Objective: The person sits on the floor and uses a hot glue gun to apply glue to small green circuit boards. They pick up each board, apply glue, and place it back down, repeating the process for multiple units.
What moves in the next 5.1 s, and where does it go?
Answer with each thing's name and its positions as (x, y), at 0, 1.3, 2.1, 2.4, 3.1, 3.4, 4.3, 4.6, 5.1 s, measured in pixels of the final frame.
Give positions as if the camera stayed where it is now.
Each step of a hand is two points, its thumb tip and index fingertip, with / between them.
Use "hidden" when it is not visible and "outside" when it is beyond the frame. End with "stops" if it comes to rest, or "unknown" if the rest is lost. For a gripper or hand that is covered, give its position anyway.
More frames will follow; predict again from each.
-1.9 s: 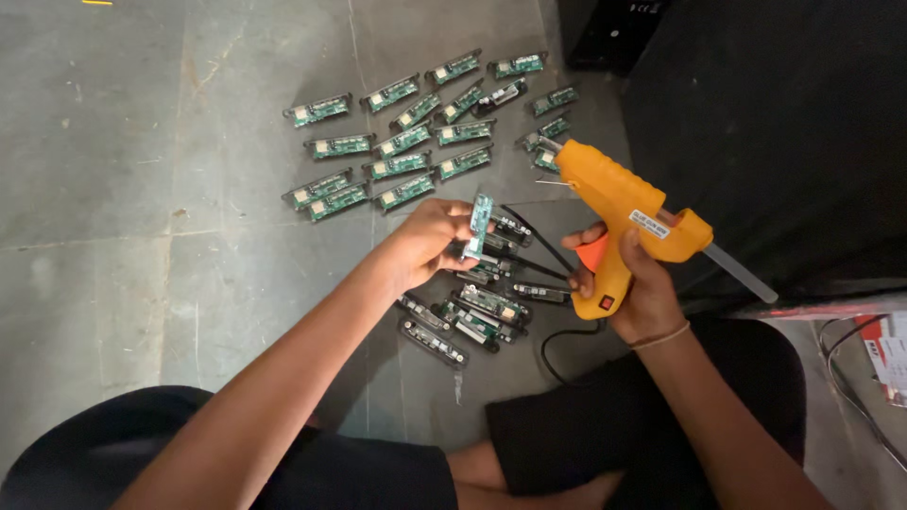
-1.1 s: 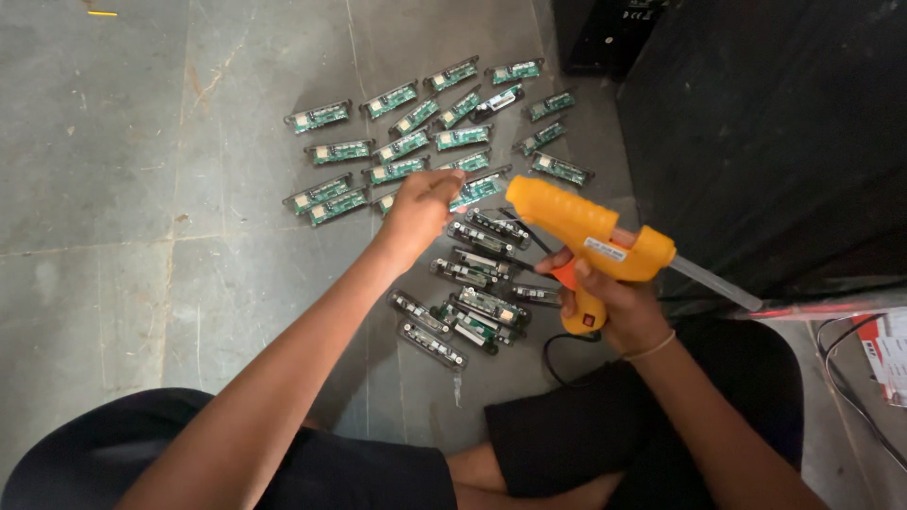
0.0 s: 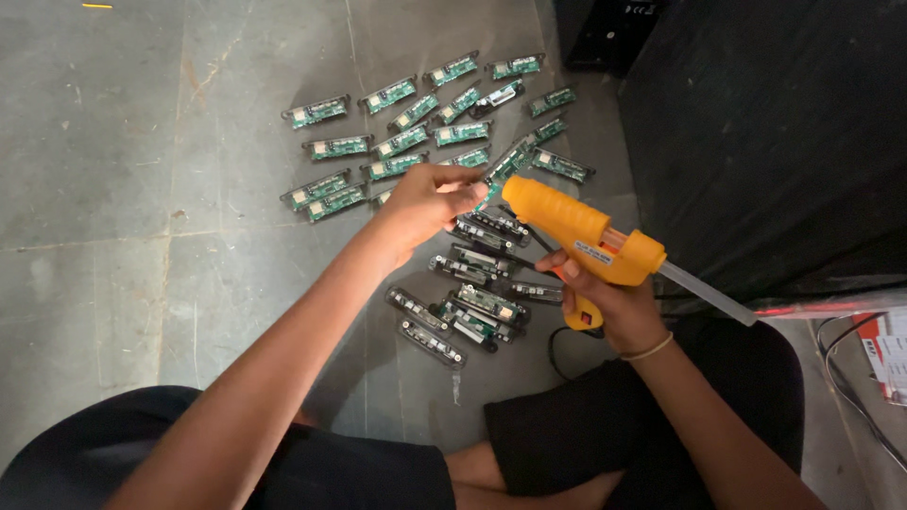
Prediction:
yellow hot glue gun: (581, 235) (579, 240) (579, 238) (583, 234) (583, 235) (589, 231) (588, 231) (597, 227) (598, 229)
left hand: (481, 193)/(483, 180) (473, 182)/(474, 196) (474, 188)/(478, 197) stops
right hand: (566, 263)/(560, 241) (564, 267)/(564, 237) (559, 269)/(561, 260) (558, 269)/(567, 260) (558, 271)/(569, 263) (560, 267)/(570, 260) (559, 267)/(573, 260) (569, 259)/(585, 245) (568, 262)/(582, 255)

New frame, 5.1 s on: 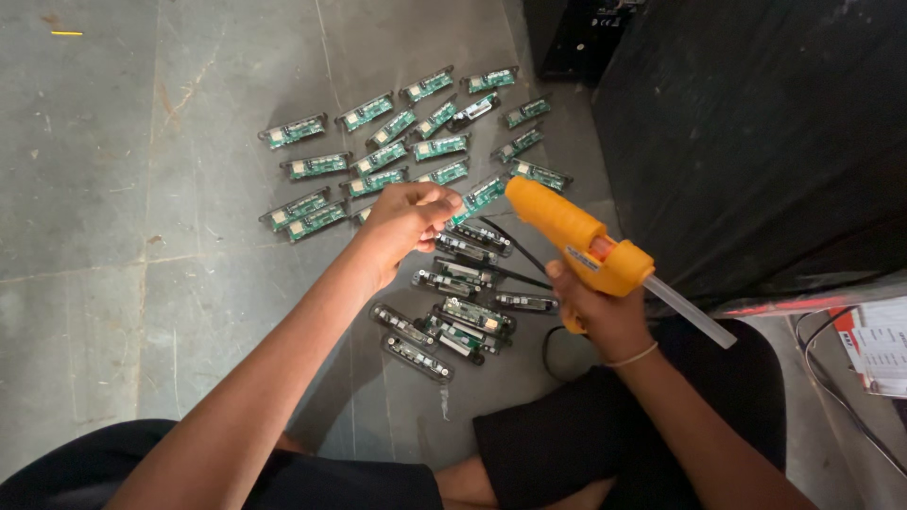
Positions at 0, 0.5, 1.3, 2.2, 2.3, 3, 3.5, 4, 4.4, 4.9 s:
yellow hot glue gun: (577, 237) (581, 237) (574, 239) (571, 241) (573, 239) (567, 247) (560, 250) (575, 241) (591, 234) (596, 231)
right hand: (549, 270)/(563, 262) (550, 267)/(560, 265) (546, 269)/(561, 264) (542, 271)/(557, 262) (544, 272)/(557, 264) (540, 280)/(554, 279) (535, 283)/(546, 283) (545, 272)/(559, 269) (564, 262)/(568, 255) (573, 259)/(576, 241)

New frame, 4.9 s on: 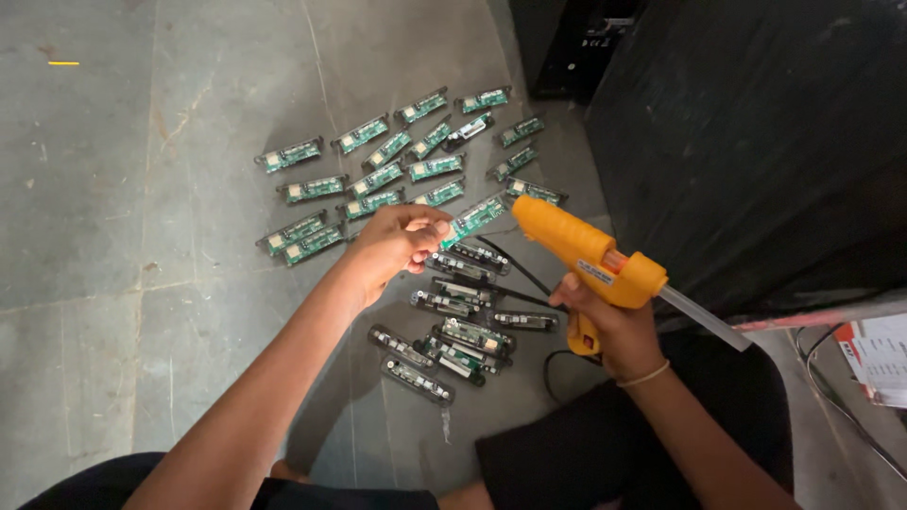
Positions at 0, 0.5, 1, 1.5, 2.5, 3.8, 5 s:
yellow hot glue gun: (588, 252) (600, 250) (598, 252) (598, 253) (597, 256) (595, 254) (560, 272)
green circuit board in clear casing: (473, 220) (471, 217) (467, 221) (461, 214) (461, 210) (464, 212) (443, 192)
right hand: (566, 280)/(569, 261) (591, 278)/(579, 258) (584, 277)/(576, 280) (584, 277)/(577, 275) (584, 282)/(574, 273) (576, 278)/(571, 276) (549, 300)/(536, 274)

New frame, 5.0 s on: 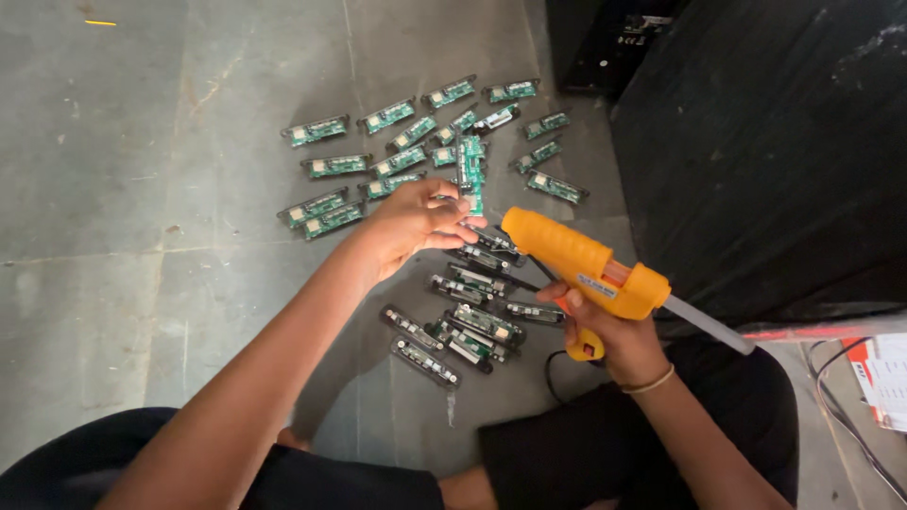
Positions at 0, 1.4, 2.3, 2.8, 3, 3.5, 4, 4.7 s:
right hand: (572, 292)/(559, 266) (551, 309)/(559, 306) (548, 312)/(554, 312) (548, 308)/(556, 305) (552, 303)/(561, 303) (568, 298)/(564, 275) (568, 297)/(564, 279) (569, 299)/(566, 283)

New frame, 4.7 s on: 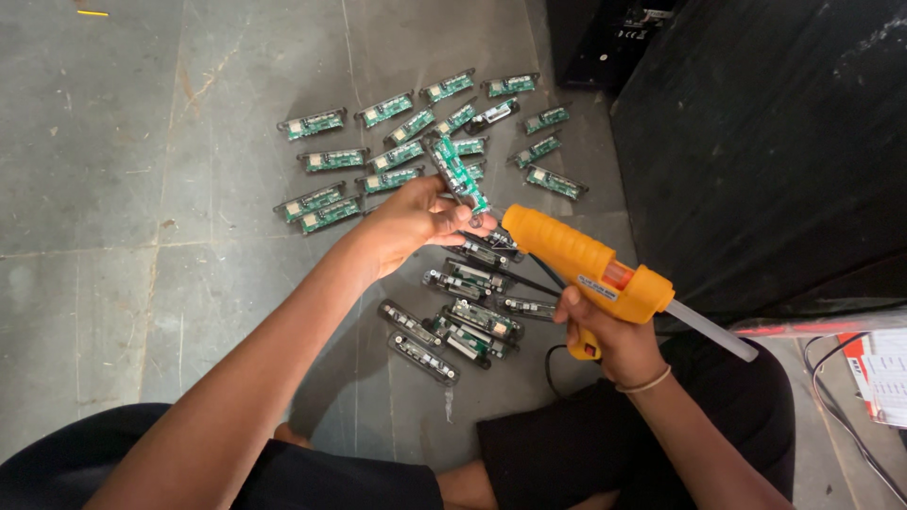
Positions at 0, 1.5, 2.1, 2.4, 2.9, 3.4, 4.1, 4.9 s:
yellow hot glue gun: (587, 264) (580, 267) (666, 234) (664, 229) (660, 230) (660, 230) (660, 228) (631, 228)
green circuit board in clear casing: (458, 174) (455, 171) (407, 178) (370, 216) (343, 246) (340, 242) (382, 187) (395, 186)
green circuit board in clear casing: hidden hidden hidden (396, 211) (396, 211) (396, 211) (413, 187) (432, 186)
left hand: (471, 208)/(480, 201) (471, 201)/(478, 205) (402, 216)/(405, 202) (344, 244)/(350, 235) (311, 248)/(318, 239) (314, 242)/(320, 235) (348, 190)/(352, 178) (360, 178)/(367, 168)
right hand: (569, 294)/(566, 278) (563, 296)/(561, 279) (647, 244)/(651, 223) (653, 239)/(644, 223) (652, 238)/(639, 223) (650, 237)/(636, 223) (650, 236)/(635, 224) (604, 250)/(614, 230)

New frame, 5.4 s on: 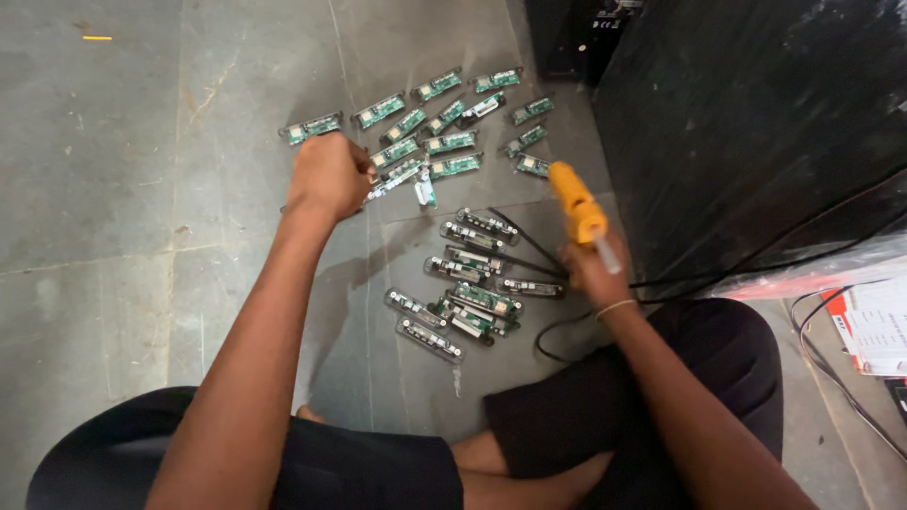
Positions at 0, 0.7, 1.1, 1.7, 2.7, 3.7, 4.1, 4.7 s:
yellow hot glue gun: (578, 208) (603, 222) (621, 226) (622, 220) (620, 140) (579, 169) (534, 167) (577, 150)
green circuit board in clear casing: (424, 188) (430, 193) (432, 193) (431, 194) (431, 193) (437, 189) (436, 188) (433, 220)
right hand: (568, 247)/(575, 233) (589, 257)/(600, 237) (600, 272)/(619, 250) (596, 257)/(616, 245) (592, 180)/(633, 173) (582, 194)/(618, 177) (539, 213)/(563, 185) (580, 182)/(593, 173)

